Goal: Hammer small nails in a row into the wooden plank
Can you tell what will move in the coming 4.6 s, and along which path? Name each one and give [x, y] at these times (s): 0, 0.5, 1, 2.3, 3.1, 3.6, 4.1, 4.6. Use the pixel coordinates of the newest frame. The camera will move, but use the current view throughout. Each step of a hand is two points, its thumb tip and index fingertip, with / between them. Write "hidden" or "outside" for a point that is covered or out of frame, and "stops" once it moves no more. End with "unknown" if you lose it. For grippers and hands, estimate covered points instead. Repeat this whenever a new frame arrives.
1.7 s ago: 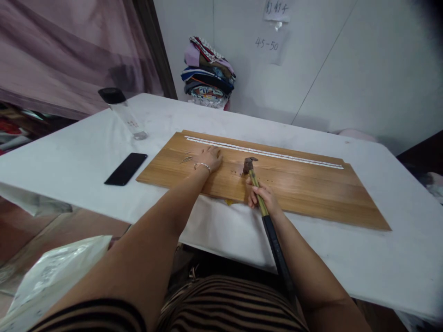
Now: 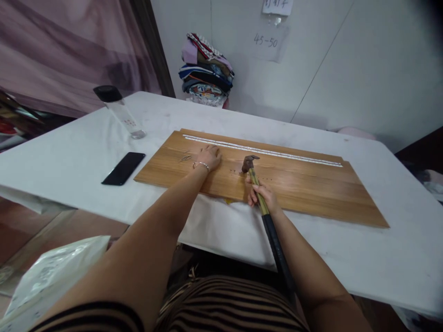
left hand: [220, 154]/[221, 153] [219, 153]/[220, 152] [220, 154]/[220, 153] [221, 154]/[221, 152] [220, 154]/[221, 152] [220, 154]/[221, 153] [219, 159]/[220, 155] [219, 173]/[220, 168]

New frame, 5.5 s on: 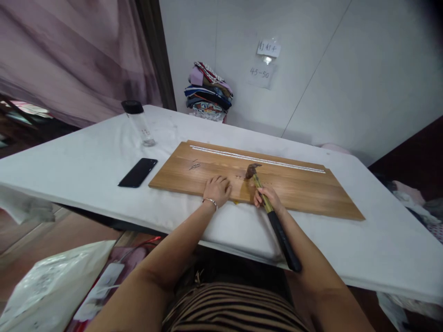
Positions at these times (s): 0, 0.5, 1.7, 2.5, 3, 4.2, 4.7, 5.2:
left hand: [229, 186]/[231, 184] [234, 165]/[236, 175] [235, 167]/[231, 178] [236, 169]/[233, 179] stops

